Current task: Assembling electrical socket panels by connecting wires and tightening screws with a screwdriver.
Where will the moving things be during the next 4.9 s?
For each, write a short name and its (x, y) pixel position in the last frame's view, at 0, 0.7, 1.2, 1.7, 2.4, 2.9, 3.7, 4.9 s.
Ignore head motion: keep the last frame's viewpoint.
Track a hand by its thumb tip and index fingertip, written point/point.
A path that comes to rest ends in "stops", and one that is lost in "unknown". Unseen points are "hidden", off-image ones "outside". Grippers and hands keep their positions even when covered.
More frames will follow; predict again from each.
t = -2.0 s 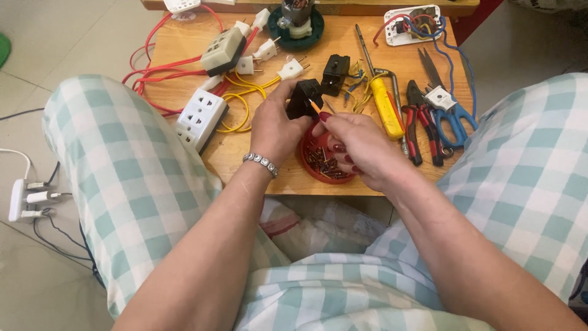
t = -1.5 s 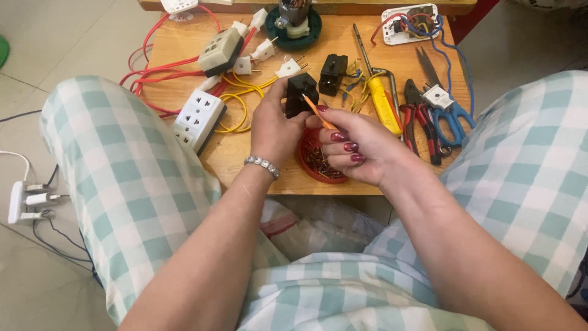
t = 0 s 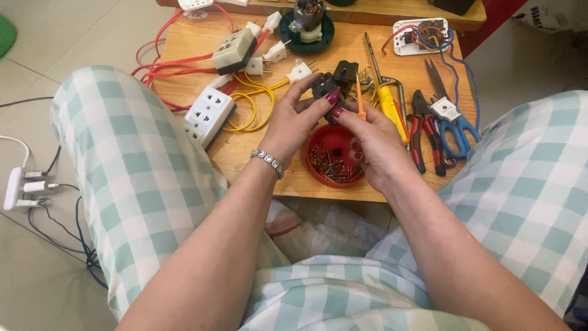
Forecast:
black socket module: (326, 93) (301, 98) (311, 96) (312, 111) (312, 111) (312, 111) (312, 111) hidden
orange tester screwdriver: (361, 104) (358, 108) (383, 87) (421, 81) (440, 72) (423, 92) (420, 45) (342, 103)
white socket panel with wires: (420, 36) (420, 36) (420, 36) (420, 36) (426, 22) (415, 14) (311, 57) (287, 70)
left hand: (338, 95)/(319, 74) (312, 100)/(306, 85) (319, 99)/(315, 68) (285, 71)/(292, 81) (277, 61)/(286, 71) (288, 55)/(292, 71) (284, 61)/(319, 66) (277, 71)/(305, 65)
right hand: (335, 111)/(344, 112) (340, 123)/(343, 113) (375, 84)/(384, 95) (412, 52)/(409, 59) (465, 34)/(450, 35) (439, 46)/(437, 40) (409, 56)/(380, 52) (343, 123)/(332, 105)

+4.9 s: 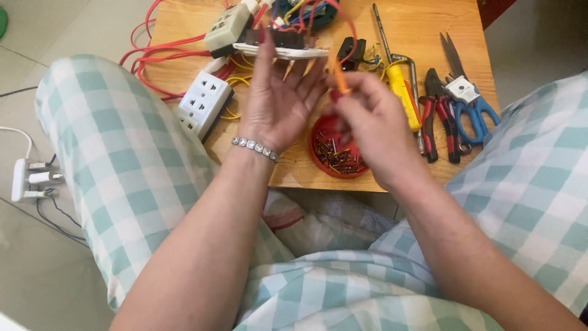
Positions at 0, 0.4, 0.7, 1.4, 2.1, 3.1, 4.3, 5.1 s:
orange tester screwdriver: (341, 81) (371, 107) (373, 97) (377, 96) (384, 66) (390, 51) (307, 64) (328, 73)
white socket panel with wires: (280, 46) (321, 59) (323, 57) (322, 55) (309, 53) (329, 54) (287, 52) (296, 50)
left hand: (266, 45)/(299, 40) (344, 85)/(338, 54) (345, 87)/(340, 51) (343, 91)/(340, 49) (302, 52)/(329, 44) (322, 70)/(329, 41) (281, 52)/(267, 24) (292, 54)/(283, 17)
right hand: (341, 103)/(330, 83) (363, 75)/(354, 72) (374, 62)/(352, 68) (372, 68)/(360, 66) (363, 82)/(358, 52) (360, 61)/(361, 49) (325, 76)/(305, 59) (333, 61)/(317, 57)

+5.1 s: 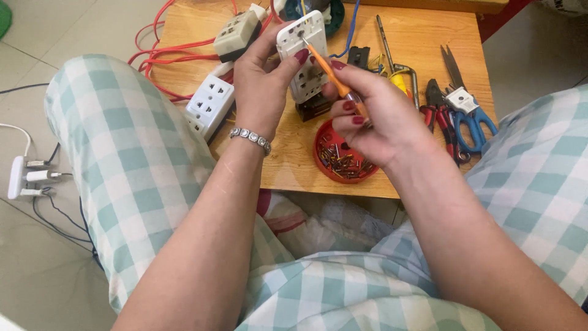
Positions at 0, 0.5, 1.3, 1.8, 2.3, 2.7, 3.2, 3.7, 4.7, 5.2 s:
orange tester screwdriver: (336, 81) (326, 57) (340, 73) (334, 57) (349, 76) (338, 64) (342, 61) (346, 65) (347, 70) (337, 61)
white socket panel with wires: (305, 58) (310, 57) (315, 54) (316, 54) (316, 59) (318, 59) stops
left hand: (301, 61)/(294, 25) (308, 61)/(304, 27) (307, 66)/(310, 28) (309, 66)/(302, 8) (317, 70)/(301, 22) (314, 71)/(306, 26) (312, 67)/(308, 21) stops
right hand: (342, 69)/(327, 65) (340, 73)/(330, 56) (351, 70)/(337, 65) (345, 72)/(335, 52) (354, 76)/(340, 62) (351, 79)/(332, 73) (352, 77)/(341, 61) (356, 84)/(352, 57) (354, 86)/(345, 69) (352, 77)/(339, 71)

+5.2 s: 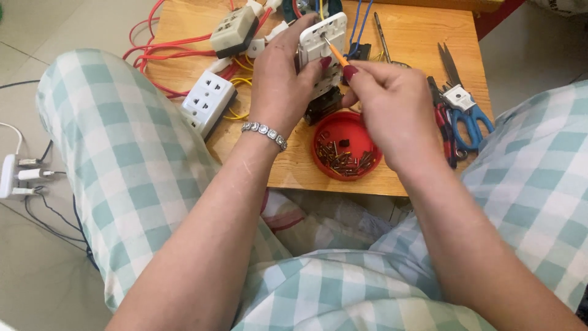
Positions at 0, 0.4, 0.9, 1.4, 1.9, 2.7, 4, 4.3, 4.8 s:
orange tester screwdriver: (339, 58) (350, 79) (354, 83) (348, 69) (346, 99) stops
left hand: (315, 66)/(312, 14) (317, 69)/(314, 16) (317, 66)/(314, 14) (317, 70)/(315, 20) (309, 80)/(318, 30) (315, 83)/(318, 36) (314, 77)/(316, 34) stops
right hand: (354, 74)/(341, 68) (356, 75)/(337, 74) (361, 75)/(336, 79) (356, 82)/(338, 80) (350, 95)/(331, 87) (353, 99)/(331, 102) (352, 103)/(351, 93) (356, 92)/(337, 95) (353, 90)/(333, 98)

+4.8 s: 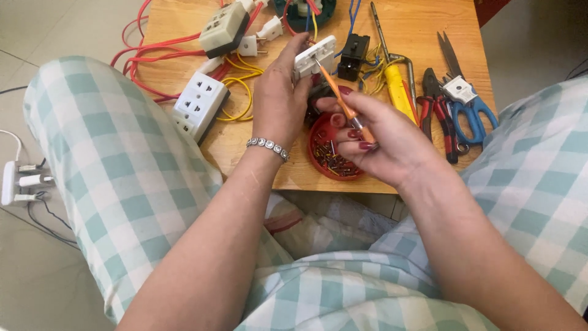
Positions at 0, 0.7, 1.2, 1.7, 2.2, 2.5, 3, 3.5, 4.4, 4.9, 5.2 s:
orange tester screwdriver: (341, 101) (331, 79) (341, 97) (339, 99) (339, 85) (337, 99) (340, 95) (339, 78) (385, 91) hidden hidden
white socket panel with wires: (315, 59) (316, 58) (317, 58) (316, 58) (317, 58) (321, 60) (323, 60) (324, 59) (284, 50) (274, 39) (281, 41)
left hand: (303, 81)/(305, 33) (306, 82)/(307, 35) (308, 82)/(307, 37) (306, 84)/(305, 35) (311, 82)/(313, 38) (312, 82)/(318, 38) (311, 82)/(317, 37) (315, 82)/(318, 36) (284, 60)/(256, 14) (252, 33)/(259, 25) (258, 34)/(267, 23)
right hand: (345, 95)/(324, 104) (342, 98)/(331, 97) (348, 92)/(331, 103) (345, 94)/(325, 101) (348, 98)/(341, 95) (345, 92)/(325, 98) (351, 92)/(327, 90) (344, 94)/(337, 94) (380, 108)/(391, 85) (368, 99)/(369, 78) (360, 94)/(361, 77)

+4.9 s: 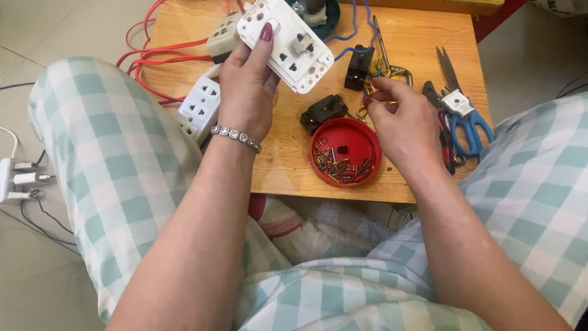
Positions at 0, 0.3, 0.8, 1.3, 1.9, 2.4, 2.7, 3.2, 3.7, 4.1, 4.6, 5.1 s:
white socket panel with wires: (285, 44) (292, 45) (299, 52) (314, 58) (342, 81) (329, 62) (290, 63) (278, 51) (285, 45) (279, 46) (279, 65) (290, 67)
red and black pliers: (437, 112) (437, 112) (437, 112) (437, 112) (437, 112) (437, 112) (437, 112) (437, 112) (437, 112) (437, 112) (426, 114) (446, 91)
left hand: (264, 37)/(271, 30) (270, 38)/(278, 28) (279, 40)/(288, 28) (304, 44)/(311, 31) (330, 94)/(359, 64) (306, 51)/(339, 42) (269, 45)/(298, 40) (264, 45)/(286, 44) (266, 40)/(289, 36) (256, 39)/(283, 32) (252, 54)/(283, 47) (263, 51)/(296, 54)
right hand: (375, 105)/(375, 85) (367, 100)/(368, 83) (352, 88)/(351, 81) (346, 95)/(339, 109) (366, 90)/(362, 64) (347, 105)/(347, 67) (351, 96)/(342, 79) (429, 122)/(433, 133) (424, 131)/(439, 132) (403, 152)/(436, 139) (406, 141)/(454, 114) (451, 92)/(448, 94)

